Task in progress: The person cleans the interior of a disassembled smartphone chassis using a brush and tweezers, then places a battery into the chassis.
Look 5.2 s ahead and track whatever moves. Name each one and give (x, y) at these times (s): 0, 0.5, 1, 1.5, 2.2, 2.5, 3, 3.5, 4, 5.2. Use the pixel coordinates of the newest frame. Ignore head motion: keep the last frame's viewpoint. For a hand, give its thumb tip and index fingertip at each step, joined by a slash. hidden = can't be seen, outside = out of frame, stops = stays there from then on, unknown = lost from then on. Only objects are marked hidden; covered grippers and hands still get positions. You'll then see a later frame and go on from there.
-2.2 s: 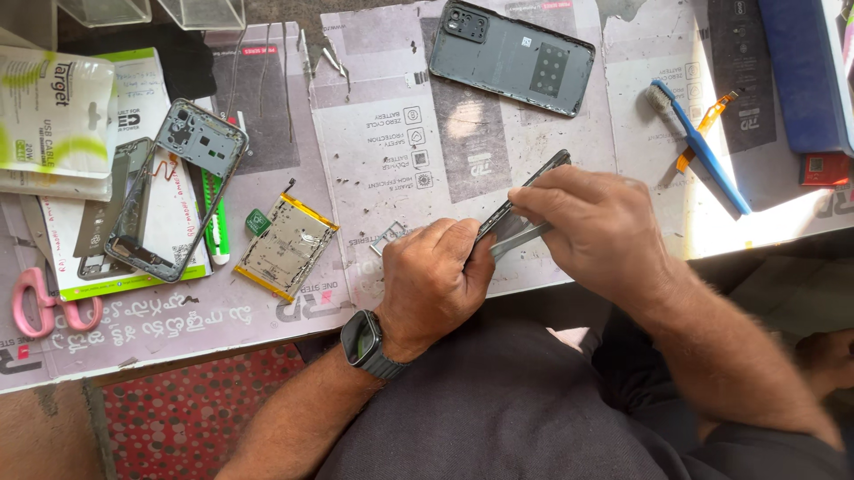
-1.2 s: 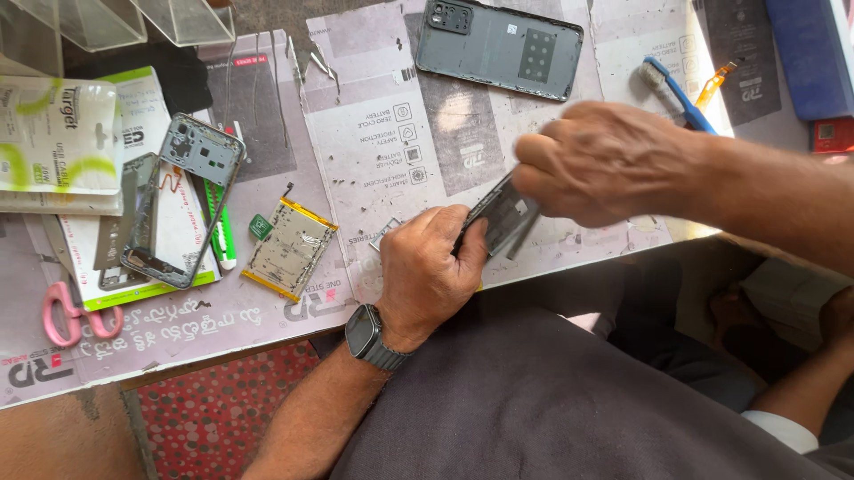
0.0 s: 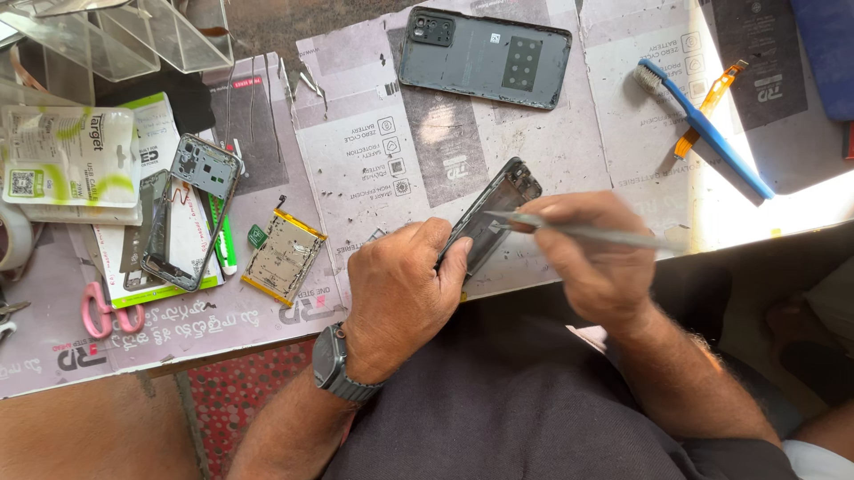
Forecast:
metal tweezers: (584, 231) (598, 207) (571, 227) (562, 235) (565, 220) (570, 219) (562, 223) (515, 235) (476, 245) (584, 197)
left hand: (469, 243)/(448, 246) (466, 249)/(459, 220) (465, 243)/(460, 223) (463, 241)/(459, 225) (464, 238)/(455, 230) (463, 236)/(454, 228) (462, 236)/(456, 220) (461, 239)/(450, 236) (458, 246)/(444, 246) (461, 243)/(444, 243)
right hand: (545, 228)/(549, 214) (553, 207)/(563, 194) (527, 227)/(533, 213) (518, 232)/(517, 221) (522, 227)/(519, 216) (536, 220)/(530, 206) (524, 223)/(520, 212) (519, 215)/(507, 210) (480, 211)/(469, 206) (566, 201)/(553, 187)

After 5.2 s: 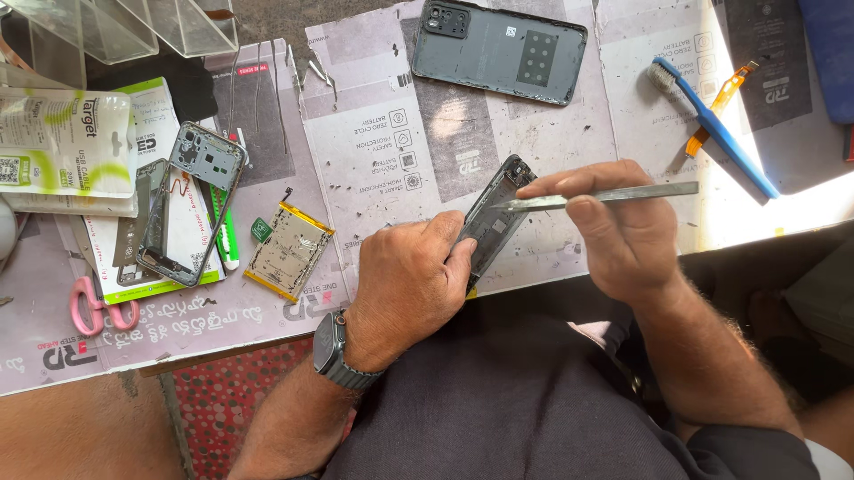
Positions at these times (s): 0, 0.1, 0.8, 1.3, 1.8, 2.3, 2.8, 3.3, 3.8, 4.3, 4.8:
metal tweezers: (600, 197) (596, 198) (585, 190) (589, 200) (585, 197) (588, 190) (609, 174) (581, 175) (584, 184) (593, 184) (605, 191)
right hand: (582, 201)/(570, 187) (577, 199)/(567, 184) (538, 202)/(559, 185) (540, 204)/(558, 189) (541, 200)/(558, 185) (542, 201)/(557, 184) (555, 178)/(571, 162) (538, 194)/(552, 177) (541, 199)/(552, 181) (545, 199)/(561, 183) (559, 195)/(575, 183)

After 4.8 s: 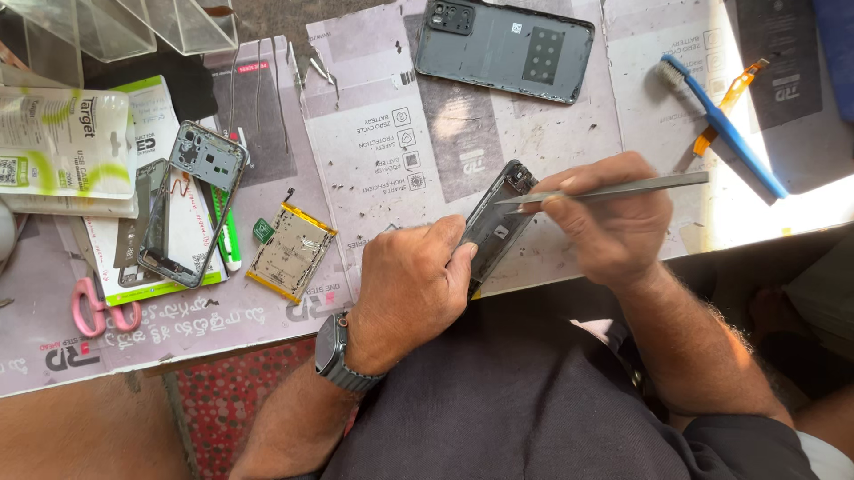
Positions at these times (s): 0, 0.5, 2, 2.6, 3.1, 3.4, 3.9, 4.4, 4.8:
gray smartphone chassis: (491, 227) (488, 228) (489, 230) (490, 227) (488, 225) (515, 307) (494, 254) (482, 223) (480, 224)
metal tweezers: (603, 189) (583, 195) (592, 192) (605, 183) (589, 200) (770, 206) (695, 266) (580, 226) (566, 248)
left hand: (471, 249)/(454, 252) (470, 249)/(453, 249) (469, 250)/(453, 249) (468, 248)/(452, 246) (466, 242)/(451, 235) (479, 324)/(469, 310) (471, 254)/(464, 234) (476, 280)/(437, 211) (469, 285)/(434, 222)
right hand: (557, 194)/(573, 182) (537, 203)/(553, 188) (557, 190)/(570, 180) (550, 193)/(569, 180) (550, 210)/(564, 200) (741, 200)/(760, 188) (634, 258)/(642, 250) (562, 220)/(569, 214) (532, 224)/(539, 235)

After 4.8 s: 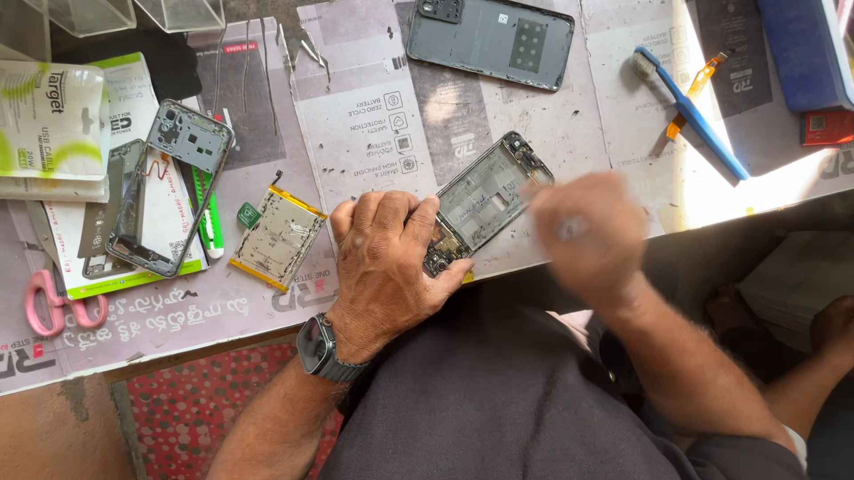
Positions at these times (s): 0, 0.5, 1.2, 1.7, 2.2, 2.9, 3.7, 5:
metal tweezers: (566, 224) (554, 260) (625, 181) (654, 226) (606, 206) (694, 183) (635, 184) (597, 276)
left hand: (467, 266)/(433, 201) (469, 269)/(436, 204) (470, 269)/(436, 202) (462, 258)/(430, 204) (452, 252)/(432, 209) (448, 252)/(431, 210) (455, 256)/(438, 211) (459, 264)/(471, 222)
right hand: (531, 201)/(540, 211) (525, 219)/(536, 221) (598, 175)/(613, 166) (619, 235)/(639, 212) (585, 215)/(597, 197) (662, 184)/(683, 172) (625, 192)/(626, 172) (546, 255)/(567, 244)

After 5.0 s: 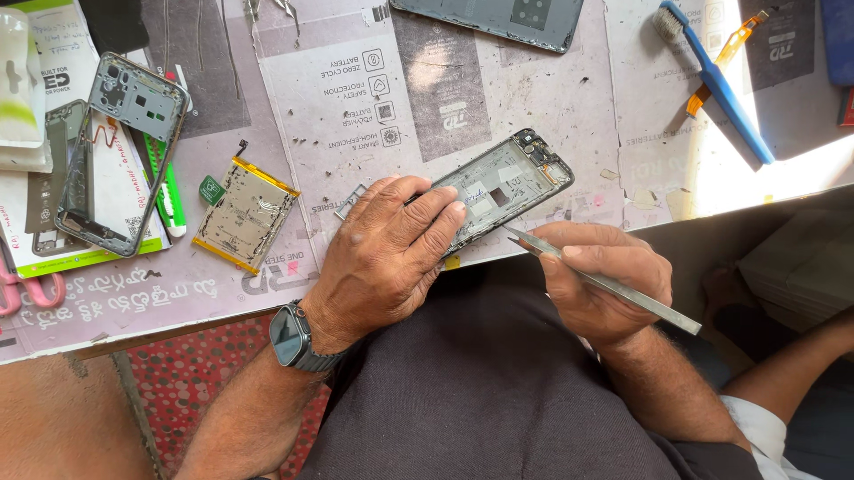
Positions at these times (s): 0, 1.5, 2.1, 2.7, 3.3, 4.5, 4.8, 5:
gray smartphone chassis: (488, 193) (494, 190) (495, 194) (483, 196) (485, 208) (474, 190) stops
metal tweezers: (603, 280) (632, 258) (711, 241) (654, 73) (625, 111) stops
blue toothbrush: (714, 80) (714, 80) (714, 80) (714, 80) (739, 113) (512, 196) (526, 173) (520, 171)
left hand: (447, 253)/(461, 208) (451, 239)/(463, 206) (450, 245)/(463, 209) (467, 269)/(449, 208) (457, 263)/(445, 193) (459, 255)/(433, 205) stops
right hand: (546, 249)/(571, 240) (572, 237)/(590, 228) (633, 201)/(648, 194) (636, 101)/(677, 68) (739, 142)/(739, 125) (553, 173)/(539, 160) (543, 181)/(523, 160) (549, 178)/(527, 155)

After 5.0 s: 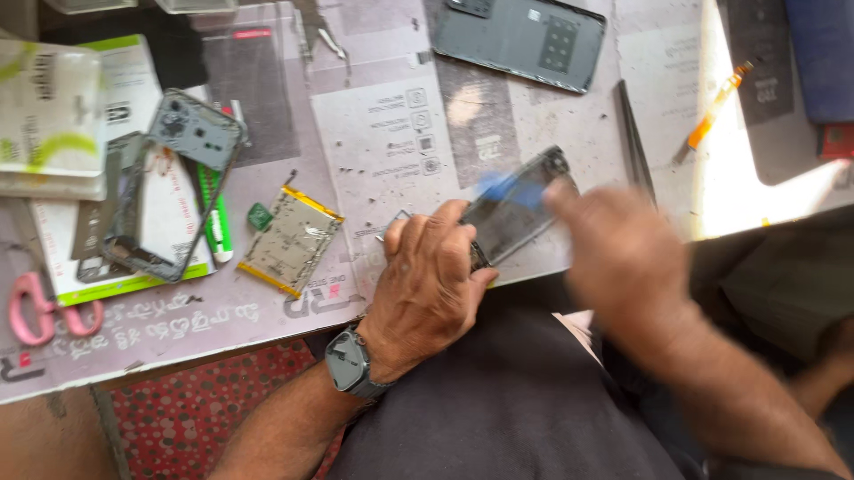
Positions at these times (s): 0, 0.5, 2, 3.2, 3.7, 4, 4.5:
gray smartphone chassis: (507, 211) (509, 214) (524, 205) (497, 213) (481, 208) (485, 214) (495, 217)
metal tweezers: (635, 141) (635, 141) (635, 141) (635, 141) (635, 141) (750, 123) (789, 162)
blue toothbrush: (550, 197) (583, 202) (733, 266) (819, 155) stops
left hand: (492, 274)/(475, 229) (494, 272)/(473, 228) (501, 266)/(479, 225) (381, 297)/(336, 237) (472, 272)/(459, 202) (469, 265)/(458, 199) (468, 261)/(459, 204)
right hand: (577, 204)/(557, 183) (585, 225)/(566, 206) (715, 259)/(710, 234) (555, 229)/(514, 161) (662, 151)/(693, 112) (687, 121)/(705, 99) (629, 173)/(641, 186)

